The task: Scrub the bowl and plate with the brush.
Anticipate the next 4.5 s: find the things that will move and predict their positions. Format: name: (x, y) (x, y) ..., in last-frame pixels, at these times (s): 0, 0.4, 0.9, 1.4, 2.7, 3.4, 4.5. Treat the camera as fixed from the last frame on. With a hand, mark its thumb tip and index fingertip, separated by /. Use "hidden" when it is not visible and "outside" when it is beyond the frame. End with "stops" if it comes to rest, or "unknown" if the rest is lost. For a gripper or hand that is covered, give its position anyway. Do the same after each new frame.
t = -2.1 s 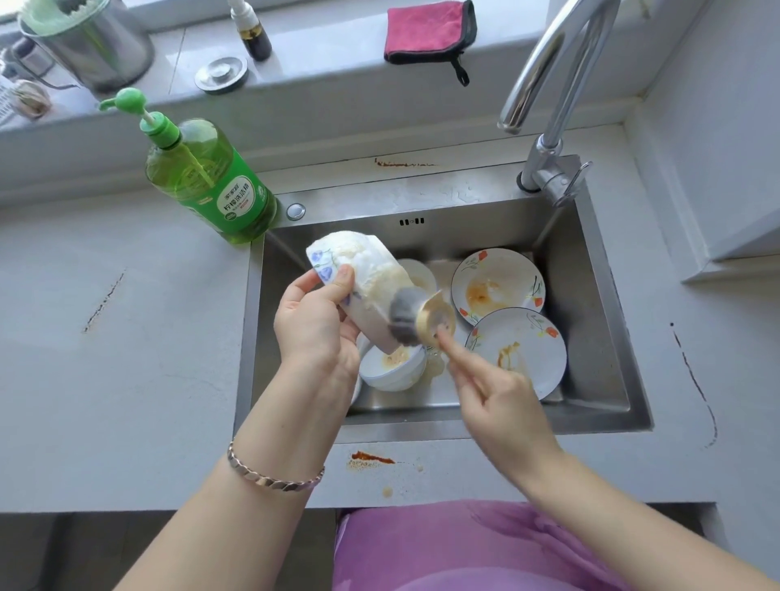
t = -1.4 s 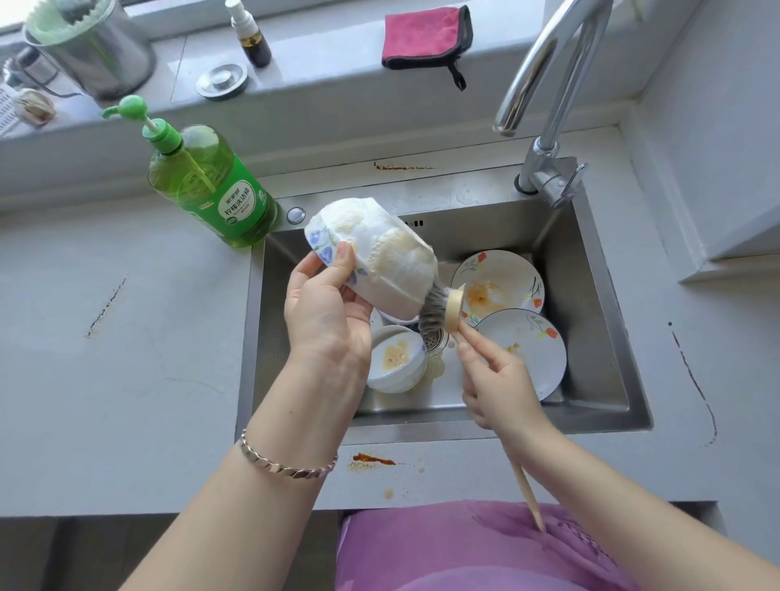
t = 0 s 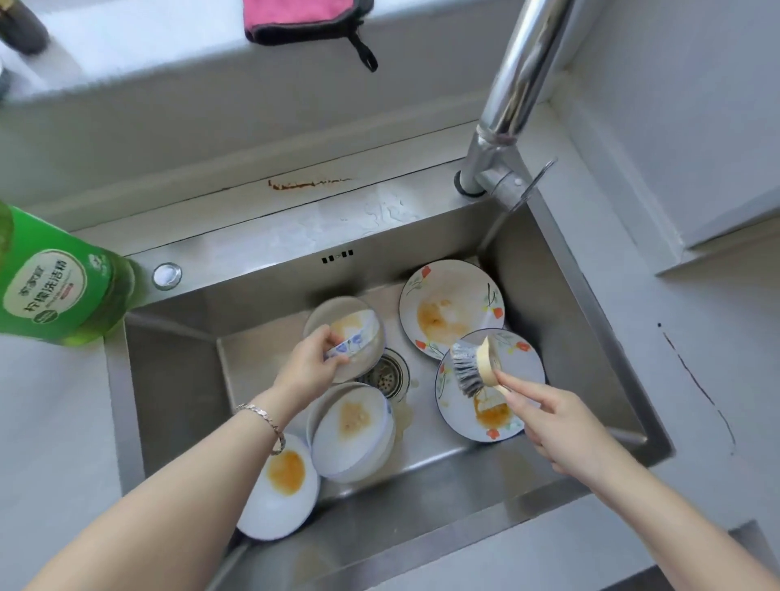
cream long-handled dish brush: (483, 366) (443, 369) (402, 401) (381, 412) (581, 405) (480, 590) (419, 569)
white bowl with blue flowers: (352, 342) (298, 355) (285, 363) stops
white bowl with blue flowers: (280, 484) (280, 484) (280, 484) (281, 482) (544, 581) outside outside
left hand: (344, 354)/(341, 348) (303, 375)/(302, 372) (248, 412)/(243, 397) (257, 442)/(274, 435) outside/(391, 504) outside/(333, 524) outside/(364, 479)
right hand: (506, 390)/(487, 363) (465, 391)/(446, 365) (423, 421)/(404, 394) (401, 432)/(384, 408) (624, 532)/(524, 419) (553, 581)/(489, 575) (489, 586)/(434, 587)

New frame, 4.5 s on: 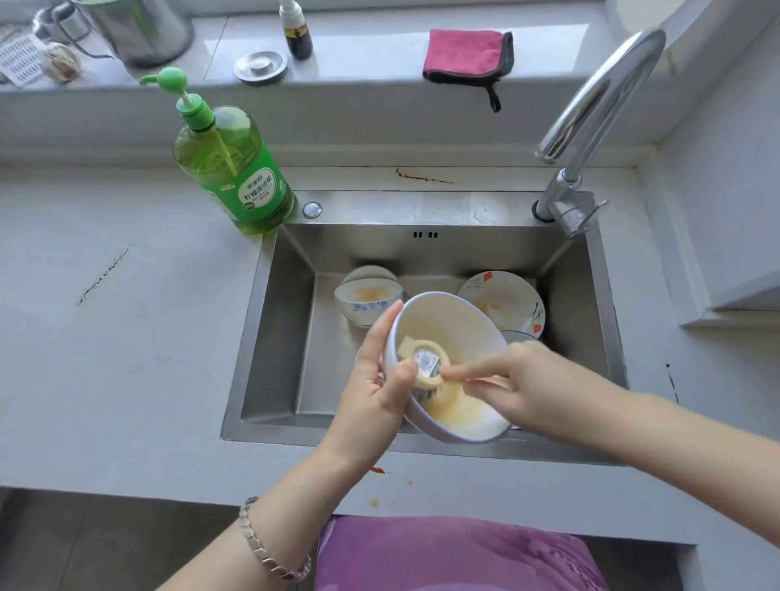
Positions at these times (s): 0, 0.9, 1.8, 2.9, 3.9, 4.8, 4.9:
cream long-handled dish brush: (424, 363) (416, 374) (508, 307) (493, 286) (432, 387) (435, 380) (453, 369)
white bowl with blue flowers: (448, 366) (431, 350) (423, 364) (423, 303) (433, 360) (421, 352) (420, 364)
left hand: (425, 366)/(415, 300) (405, 349)/(405, 285) (377, 340)/(398, 299) (427, 346)/(356, 304) (394, 342)/(409, 291) (384, 327)/(396, 280) (388, 335)/(400, 292)
right hand: (458, 384)/(429, 376) (451, 394)/(417, 387) (533, 336)/(512, 316) (457, 341)/(478, 293) (464, 390)/(429, 388) (464, 393)/(429, 383) (481, 381)/(449, 377)

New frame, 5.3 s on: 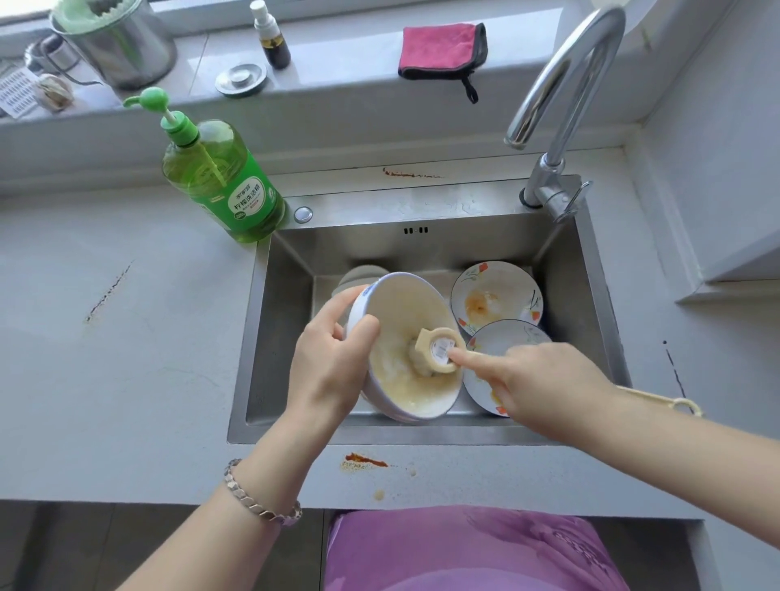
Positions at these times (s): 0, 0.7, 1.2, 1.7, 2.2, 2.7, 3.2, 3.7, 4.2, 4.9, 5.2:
cream long-handled dish brush: (440, 350) (412, 324) (423, 319) (464, 316) (514, 307) (525, 313) (452, 323) (469, 316) (460, 313) (471, 297) (454, 297)
white bowl with blue flowers: (406, 346) (434, 369) (436, 372) (407, 361) (447, 350) (457, 345) (424, 366) (420, 361) (412, 352) (414, 350) (407, 348)
left hand: (378, 322)/(391, 285) (380, 341)/(410, 327) (391, 345)/(413, 331) (358, 334)/(378, 325) (402, 356)/(411, 327) (443, 418)/(449, 409) (429, 375)/(428, 342) (421, 382)/(427, 343) (404, 370)/(411, 333) (401, 371)/(409, 332) (399, 367)/(400, 324)
right hand: (489, 388)/(440, 365) (477, 356)/(428, 335) (470, 346)/(431, 325) (498, 346)/(470, 317) (495, 335)/(483, 332) (493, 333)/(503, 310) (482, 355)/(449, 331) (494, 339)/(462, 320) (494, 342)/(463, 317) (504, 319)/(471, 297) (491, 320)/(461, 296)

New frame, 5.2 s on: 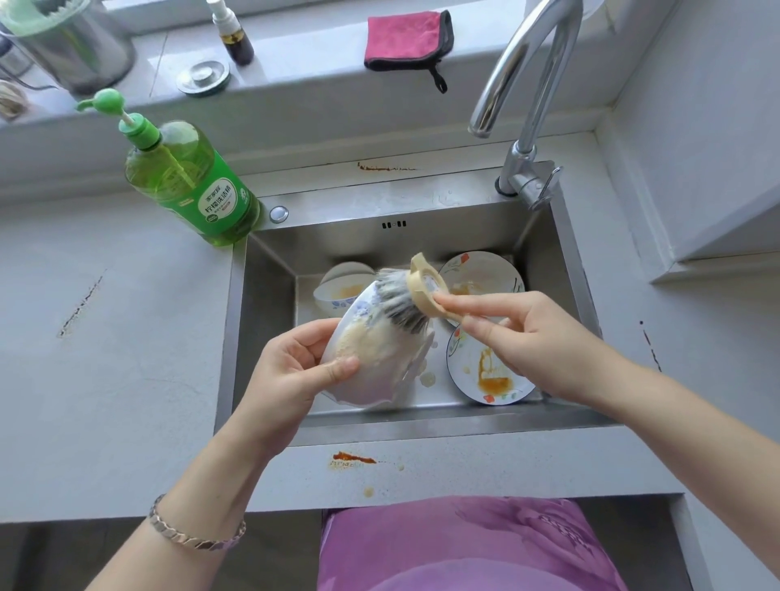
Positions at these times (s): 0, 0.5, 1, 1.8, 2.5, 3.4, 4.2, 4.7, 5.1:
cream long-handled dish brush: (423, 290) (446, 290) (465, 294) (424, 290) (422, 287) (443, 319) (399, 273) (382, 336) (413, 333)
white bowl with blue flowers: (377, 345) (366, 324) (366, 262) (375, 301) (376, 317) (365, 285) (350, 279) (350, 278) (346, 274)
left hand: (366, 364)/(370, 321) (343, 347)/(352, 304) (350, 264)/(347, 243) (364, 286)/(353, 271) (365, 302)/(357, 285) (341, 274)/(339, 258) (341, 261)/(332, 249) (334, 265)/(328, 256) (325, 261)/(318, 250)
right hand: (461, 312)/(430, 289) (471, 301)/(451, 284) (476, 324)/(465, 299) (442, 330)/(419, 293) (444, 324)/(420, 289) (458, 349)/(442, 318) (419, 324)/(408, 277) (411, 379)/(390, 328) (426, 372)/(415, 330)

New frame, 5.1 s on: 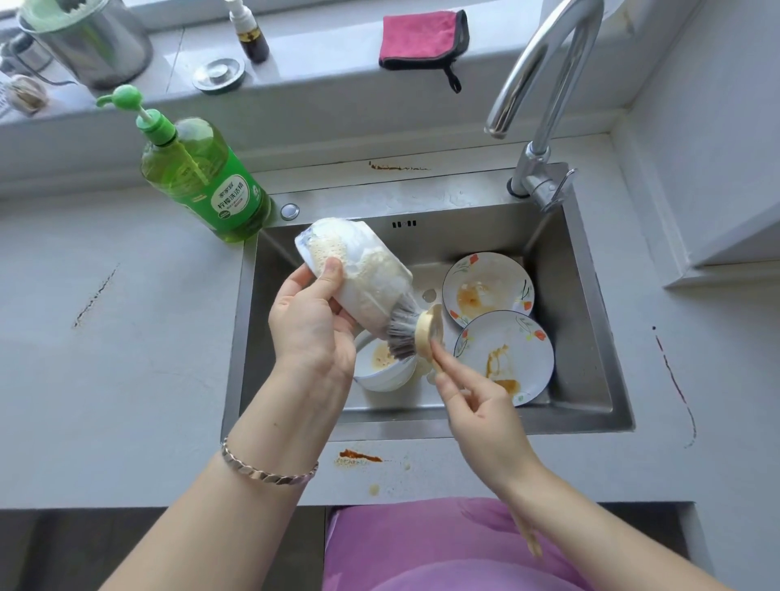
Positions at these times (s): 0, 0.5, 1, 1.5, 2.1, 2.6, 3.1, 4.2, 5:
cream long-handled dish brush: (424, 333) (435, 336) (462, 309) (474, 340) (467, 345) (454, 346) (493, 343) (590, 316) (392, 350)
white bowl with blue flowers: (358, 273) (380, 262) (377, 346) (357, 358) (379, 350) (356, 354) (361, 351) (349, 352) (349, 352)
white plate with orange flowers: (505, 357) (505, 357) (505, 357) (505, 357) (505, 357) (505, 357) (505, 357) (492, 338) (417, 344)
left hand: (338, 259)/(331, 248) (353, 264)/(352, 249) (344, 357)/(358, 331) (347, 357)/(352, 345) (367, 355)/(369, 349) (353, 358)/(354, 354) (377, 354)/(378, 345) (446, 350)/(447, 316) (374, 392)/(370, 314)
right hand: (436, 372)/(426, 330) (443, 361)/(433, 335) (478, 338)/(457, 314) (492, 357)/(478, 336) (479, 367)/(467, 343) (463, 370)/(454, 347) (503, 367)/(493, 341) (608, 340)/(589, 317) (425, 363)/(385, 342)

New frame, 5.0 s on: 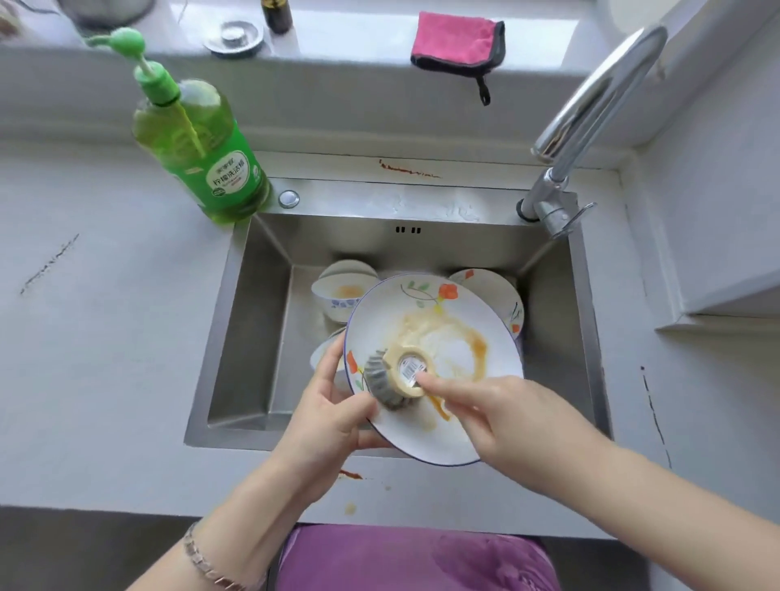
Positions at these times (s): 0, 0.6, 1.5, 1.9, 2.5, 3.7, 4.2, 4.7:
cream long-handled dish brush: (406, 372) (470, 381) (442, 289) (450, 300) (410, 362) (467, 371) (474, 339) (402, 341)
white plate with orange flowers: (433, 368) (451, 356) (462, 367) (444, 354) (433, 353) (402, 349) (415, 338) (431, 330)
left hand: (381, 415)/(383, 328) (395, 406)/(387, 319) (395, 402)/(392, 317) (386, 388)/(386, 312) (378, 391)/(381, 299) (346, 379)/(343, 297) (362, 373)/(353, 288) (379, 375)/(366, 290)
right hand: (441, 390)/(399, 362) (517, 409)/(473, 375) (470, 321)/(434, 296) (474, 337)/(437, 313) (441, 398)/(402, 372) (503, 385)/(459, 365) (505, 364)/(464, 343) (433, 384)/(394, 352)

